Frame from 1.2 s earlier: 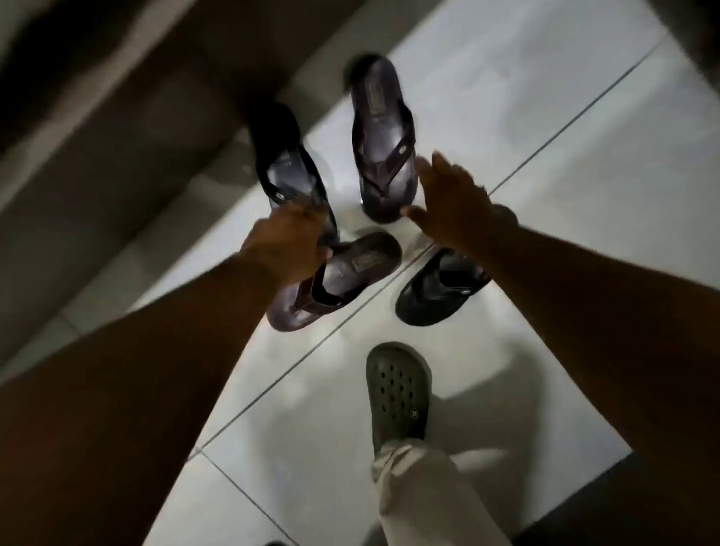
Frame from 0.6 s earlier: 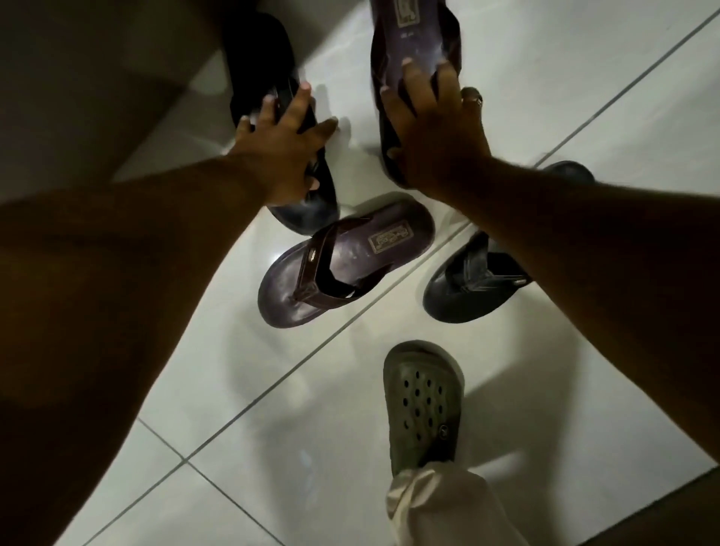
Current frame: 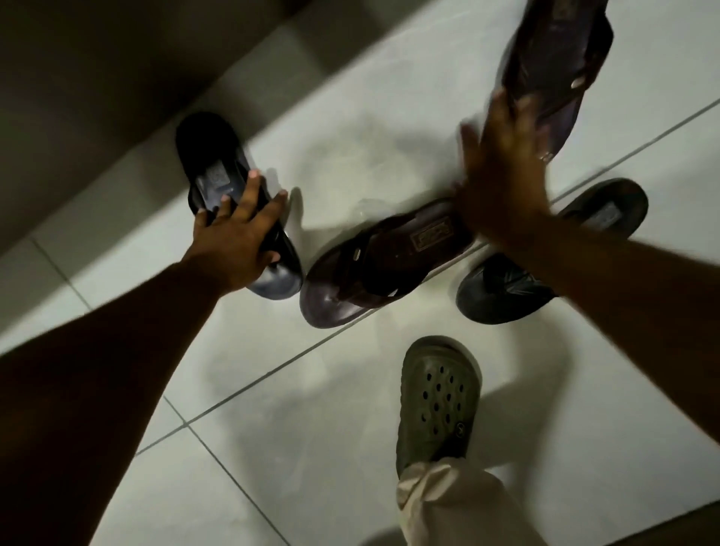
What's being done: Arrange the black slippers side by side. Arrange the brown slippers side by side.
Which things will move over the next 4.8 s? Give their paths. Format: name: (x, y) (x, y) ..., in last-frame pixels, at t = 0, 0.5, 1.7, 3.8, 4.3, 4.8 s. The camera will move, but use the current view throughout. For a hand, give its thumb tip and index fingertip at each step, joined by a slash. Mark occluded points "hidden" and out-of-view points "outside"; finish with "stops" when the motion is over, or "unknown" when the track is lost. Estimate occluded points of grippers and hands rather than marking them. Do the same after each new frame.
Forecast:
black slipper: (237, 205) (225, 230) (243, 228) (290, 315) stops
black slipper: (551, 251) (551, 251) (538, 262) (347, 266) stops
brown slipper: (554, 73) (548, 80) (548, 80) (548, 80) (552, 76) (560, 95)
brown slipper: (388, 261) (378, 232) (407, 158) (407, 158) (447, 130) (470, 113)
left hand: (276, 258)/(281, 190) (270, 274)/(263, 198) (292, 275)/(250, 198) (326, 268)/(303, 167) unknown
right hand: (456, 184)/(468, 122) (353, 275)/(359, 185) (475, 265)/(540, 222) (494, 221)/(533, 141) (525, 118)/(553, 55) (532, 163)/(543, 99)

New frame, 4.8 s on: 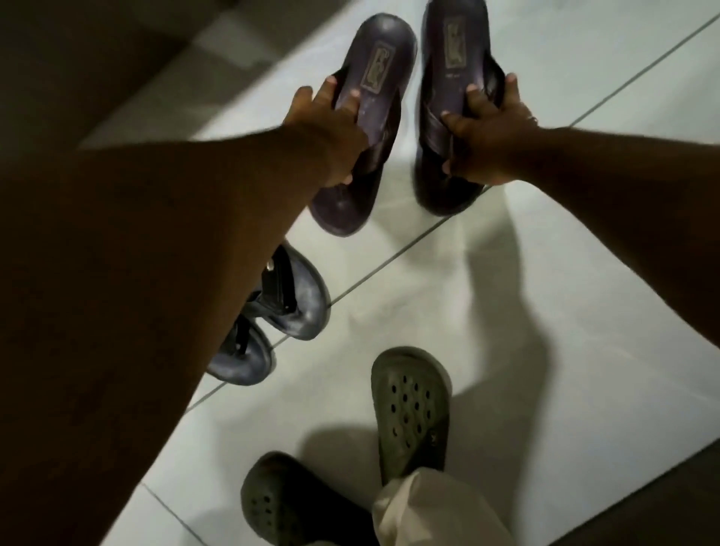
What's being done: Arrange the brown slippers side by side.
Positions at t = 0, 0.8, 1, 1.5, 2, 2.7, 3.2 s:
black slipper: (234, 347) (234, 347) (234, 347) (187, 319) (147, 327) (124, 339) (124, 339)
black slipper: (281, 287) (281, 287) (281, 287) (281, 287) (210, 285) (186, 290) (186, 290)
brown slipper: (457, 104) (421, 134) (420, 135) (425, 130) (425, 130) (425, 130) (420, 133)
brown slipper: (364, 124) (359, 164) (359, 164) (358, 160) (358, 160) (358, 160) (355, 167)
left hand: (350, 154)/(362, 103) (383, 214)/(362, 181) (387, 212)/(365, 181) (240, 312)/(193, 244) (192, 347)/(155, 295) (181, 341)/(124, 285) (363, 243)/(343, 171)
right hand: (440, 168)/(445, 108) (437, 197)/(416, 144) (435, 198)/(413, 149) (300, 279)/(269, 216) (242, 325)/(214, 272) (229, 309)/(221, 241) (405, 198)/(407, 155)

